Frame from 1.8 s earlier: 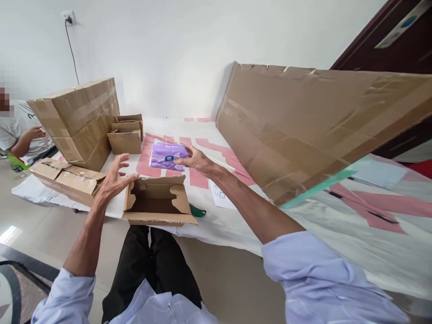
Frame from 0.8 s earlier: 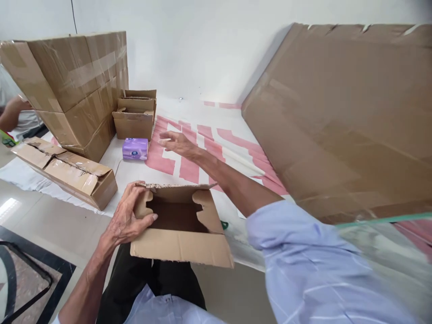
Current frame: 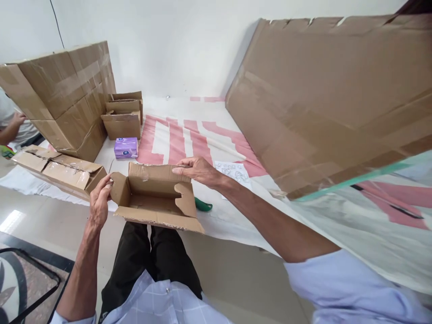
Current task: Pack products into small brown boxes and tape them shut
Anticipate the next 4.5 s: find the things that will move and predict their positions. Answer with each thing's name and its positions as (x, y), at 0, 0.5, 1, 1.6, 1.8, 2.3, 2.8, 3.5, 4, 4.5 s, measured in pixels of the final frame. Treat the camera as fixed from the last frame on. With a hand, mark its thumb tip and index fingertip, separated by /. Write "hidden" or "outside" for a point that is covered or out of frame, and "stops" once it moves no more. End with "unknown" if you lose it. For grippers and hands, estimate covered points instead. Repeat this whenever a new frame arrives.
small open brown box: (157, 198) (158, 195) (158, 198) (162, 199) (163, 199) (169, 200) (169, 204) (163, 198) stops
crumpled clear tape: hidden hidden hidden hidden (140, 165) (156, 168) (168, 141) (245, 169) (284, 183) (280, 183)
left hand: (111, 185)/(114, 175) (110, 185)/(114, 179) (123, 184)/(130, 175) (132, 177)/(132, 162) (140, 175)/(140, 166) (140, 178)/(142, 180) (145, 180)/(147, 185) (144, 176)/(143, 177) stops
right hand: (170, 172)/(181, 176) (170, 172)/(170, 166) (154, 166)/(154, 169) (147, 168)/(145, 173) (142, 162)/(146, 168) (144, 162)/(151, 165) (157, 139)/(165, 146) (277, 169)/(264, 171) (289, 174)/(280, 184) (278, 181)/(273, 185)

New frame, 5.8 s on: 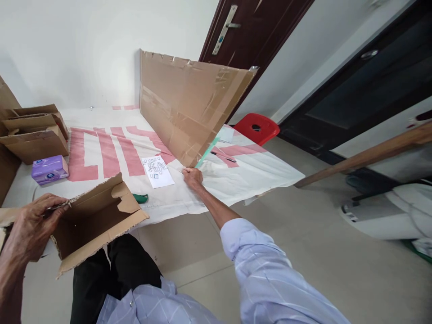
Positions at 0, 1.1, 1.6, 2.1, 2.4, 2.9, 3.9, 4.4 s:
small open brown box: (97, 222) (97, 222) (95, 220) (74, 214) stops
crumpled clear tape: (184, 171) (184, 172) (156, 177) (142, 213) (149, 218) (160, 206) (186, 171) (183, 172)
left hand: (67, 208)/(67, 207) (66, 206)/(67, 206) (69, 203)/(78, 198) (140, 217)/(136, 218) (155, 222)/(145, 235) (153, 219)/(153, 221) (72, 210)/(74, 207) (75, 225)/(78, 221)
right hand: (184, 171)/(182, 174) (181, 161)/(184, 171) (165, 177)/(152, 176) (159, 223)/(130, 202) (156, 222)/(140, 200) (166, 194)/(166, 203) (186, 171)/(188, 171) unknown

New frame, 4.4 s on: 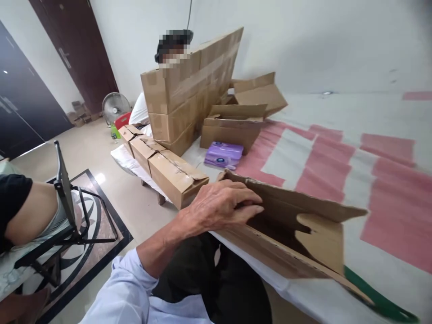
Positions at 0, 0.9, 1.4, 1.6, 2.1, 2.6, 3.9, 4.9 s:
left hand: (264, 208)/(265, 206) (266, 199)/(276, 197) outside outside outside outside outside outside

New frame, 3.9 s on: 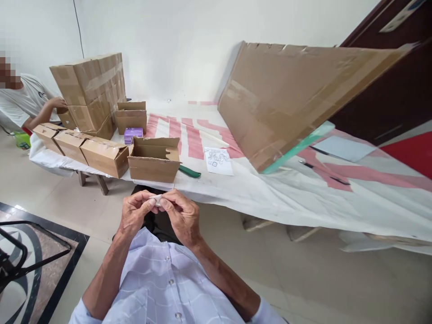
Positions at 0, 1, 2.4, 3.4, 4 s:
crumpled clear tape: (157, 202) (167, 205) (167, 224) (189, 195) (248, 161)
left hand: (158, 201)/(159, 203) (167, 206)/(163, 202) (174, 215)/(165, 218) (176, 194)/(181, 192) (133, 152)/(132, 150)
right hand: (161, 199)/(158, 203) (165, 197)/(163, 202) (166, 216)/(162, 223) (188, 191)/(185, 196) (243, 158)/(247, 159)

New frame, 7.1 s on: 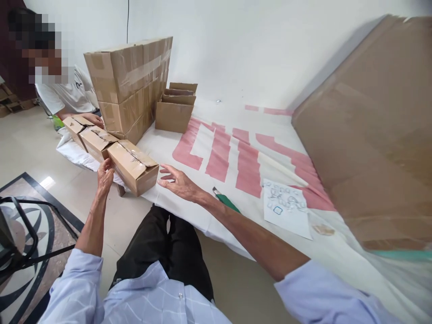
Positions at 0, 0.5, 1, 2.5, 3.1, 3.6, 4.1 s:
small brown box with tape remnants: (132, 166) (140, 166) (149, 166) (188, 192) (187, 191) (188, 192) (191, 190)
right hand: (157, 181)/(158, 165) (160, 184)/(166, 162) (161, 185)/(168, 165) (218, 186)/(215, 178) (212, 178)/(210, 175) (213, 173)/(211, 175) (220, 162)/(231, 178)

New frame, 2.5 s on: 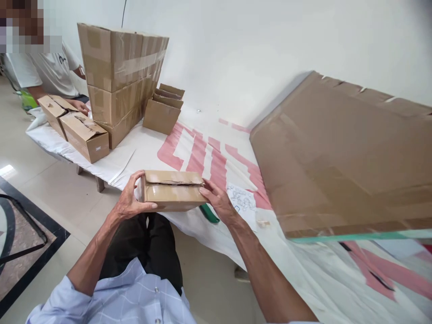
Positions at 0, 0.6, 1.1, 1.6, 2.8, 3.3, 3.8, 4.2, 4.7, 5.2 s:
small brown box with tape remnants: (173, 190) (170, 190) (170, 191) (172, 189) (171, 194) (163, 191) (162, 187) stops
small clear tape strip: hidden hidden hidden hidden (183, 167) (200, 149) (246, 188) (274, 212) (277, 207) hidden
left hand: (157, 207)/(147, 173) (152, 199)/(148, 177) (150, 186)/(149, 174) (159, 186)/(156, 170) (160, 189)/(160, 176) (156, 185)/(154, 173) (158, 181)/(155, 169) (158, 179)/(156, 167) (159, 179)/(156, 167) (164, 179)/(157, 167)
right hand: (199, 187)/(195, 179) (195, 178)/(193, 175) (196, 174)/(194, 176) (205, 165)/(211, 179) (183, 166)/(183, 172) (198, 146)/(200, 155) unknown

